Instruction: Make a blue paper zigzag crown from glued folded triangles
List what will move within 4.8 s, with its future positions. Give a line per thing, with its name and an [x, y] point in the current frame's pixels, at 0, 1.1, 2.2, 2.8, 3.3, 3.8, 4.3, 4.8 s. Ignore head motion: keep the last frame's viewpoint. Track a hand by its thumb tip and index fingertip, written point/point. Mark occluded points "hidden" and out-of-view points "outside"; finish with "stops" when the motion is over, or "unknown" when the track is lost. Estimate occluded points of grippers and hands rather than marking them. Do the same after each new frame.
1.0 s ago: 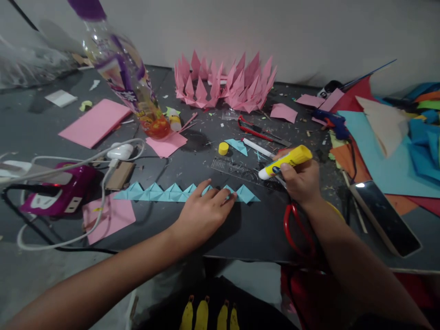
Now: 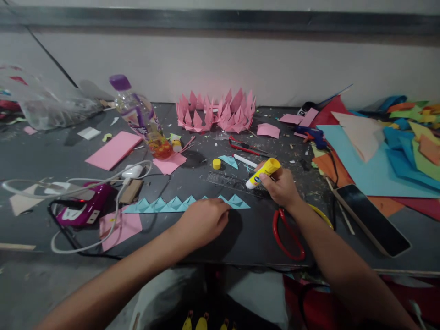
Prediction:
yellow glue stick: [264, 172] [251, 192] [276, 170] [302, 146] [290, 148] stops
small folded blue paper triangle: [230, 161] [230, 161] [230, 161] [230, 161] [230, 161] [226, 160] [254, 190] [250, 200]
left hand: [225, 214]/[229, 212] [232, 205]/[231, 207] [240, 210]/[233, 207] [239, 209]/[233, 206] stops
right hand: [258, 175]/[254, 175] [244, 200]/[246, 200] [269, 171]/[268, 173] [293, 150]/[305, 154] [299, 142]/[314, 147] [227, 160]/[228, 162] [255, 193]/[253, 187] [250, 200]/[242, 196]

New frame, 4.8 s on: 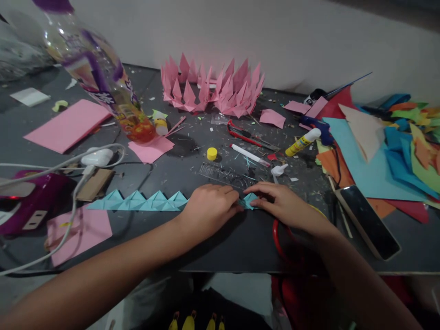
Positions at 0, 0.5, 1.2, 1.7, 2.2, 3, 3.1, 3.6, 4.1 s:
blue zigzag paper strip: [170, 203] [170, 203] [173, 203] [174, 202] [178, 201] stops
left hand: [239, 208]/[233, 204] [237, 204]/[232, 202] [235, 204]/[230, 204] [235, 203]/[231, 204] [237, 221]/[243, 206] [237, 216]/[239, 211] [237, 216]/[239, 211] [245, 224]/[245, 211] [240, 220]/[242, 215]
right hand: [251, 201]/[241, 195] [249, 201]/[237, 196] [250, 202]/[239, 197] [252, 202]/[241, 198] [251, 201]/[241, 191] [257, 211]/[244, 208] [257, 212]/[244, 209] [254, 218]/[244, 209] [256, 223]/[245, 212]

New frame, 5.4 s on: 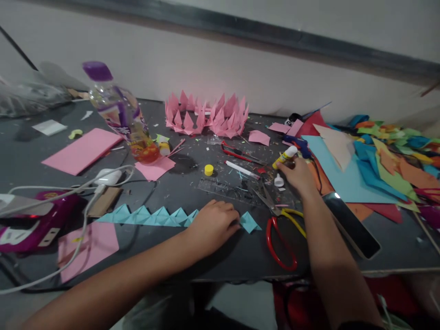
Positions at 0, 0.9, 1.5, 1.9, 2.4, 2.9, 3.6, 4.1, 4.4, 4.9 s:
yellow glue stick: [285, 158] [262, 179] [240, 199] [242, 198] [246, 194] [273, 172] [272, 172] [278, 165] [284, 154] [302, 151]
small folded blue paper triangle: [249, 222] [244, 209] [239, 214] [241, 215] [242, 213] [245, 203] stops
left hand: [237, 228]/[235, 226] [225, 221]/[228, 218] [223, 220]/[226, 223] [222, 220]/[224, 225] [220, 221]/[224, 224] [230, 223]/[240, 211] [243, 228]/[247, 211] [247, 233]/[247, 211] [245, 225]/[245, 216] [232, 214]/[234, 211]

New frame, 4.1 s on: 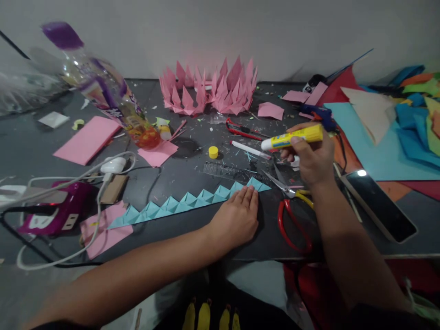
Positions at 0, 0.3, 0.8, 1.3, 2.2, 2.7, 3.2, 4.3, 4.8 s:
yellow glue stick: [293, 138] [301, 125] [324, 121] [306, 130] [303, 129] stops
blue zigzag paper strip: [188, 203] [189, 202] [186, 202] [186, 202] [179, 197] [176, 164] hidden [240, 132] [240, 135]
small folded blue paper triangle: [256, 185] [256, 186] [255, 186] [255, 184] [251, 192] [239, 72] hidden [156, 126] [156, 126]
left hand: [255, 214]/[255, 193] [253, 207]/[254, 198] [239, 196]/[241, 193] [239, 194]/[238, 196] [237, 198]/[235, 189] [199, 125]/[207, 108] unknown
right hand: [288, 137]/[291, 136] [305, 129]/[309, 123] [305, 130]/[313, 124] [291, 140]/[301, 133] [337, 116]/[352, 103] [287, 133]/[284, 131] [234, 213]/[227, 150] [277, 137]/[271, 140] [278, 137]/[275, 141]

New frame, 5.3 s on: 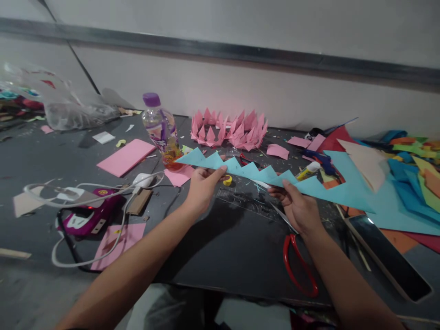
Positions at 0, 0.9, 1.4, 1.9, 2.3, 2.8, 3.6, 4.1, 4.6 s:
blue zigzag paper strip: [253, 172] [258, 184] [252, 181] [244, 182] [228, 196] [214, 201] [207, 209] [202, 207] [224, 234]
small folded blue paper triangle: [192, 159] [202, 200] [182, 160] [183, 244] [145, 248] [133, 239] [120, 282] [108, 296] [98, 283]
left hand: [228, 167]/[225, 168] [233, 177]/[234, 172] [244, 179]/[238, 164] [241, 186]/[239, 180] [248, 193]/[251, 194] [253, 195]/[253, 193] [251, 197]/[253, 198] [244, 190]/[245, 193] [254, 209]/[256, 205]
right hand: [281, 180]/[277, 183] [264, 194]/[262, 189] [271, 190]/[263, 187] [258, 196]/[256, 189] [254, 199]/[253, 193] [258, 198]/[257, 193] [258, 206]/[259, 193] [304, 190]/[301, 189] [263, 201]/[258, 201]

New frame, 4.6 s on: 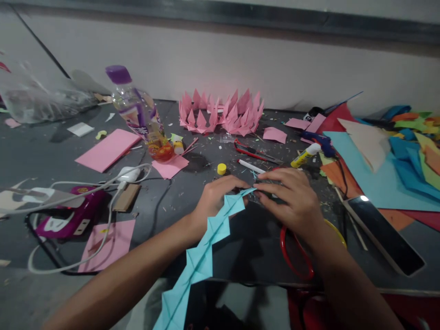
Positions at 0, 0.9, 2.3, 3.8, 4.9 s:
blue zigzag paper strip: [217, 227] [195, 189] [234, 167] [246, 156] [253, 167]
small folded blue paper triangle: [66, 299] [47, 277] [141, 181] [167, 155] hidden
left hand: [249, 199]/[252, 194] [240, 178]/[238, 184] [222, 162]/[215, 150] [182, 147]/[198, 137] [214, 164]/[219, 138]
right hand: [259, 190]/[254, 190] [284, 167]/[294, 151] [285, 161]/[282, 151] [321, 156]/[306, 159] [282, 171]/[288, 150]

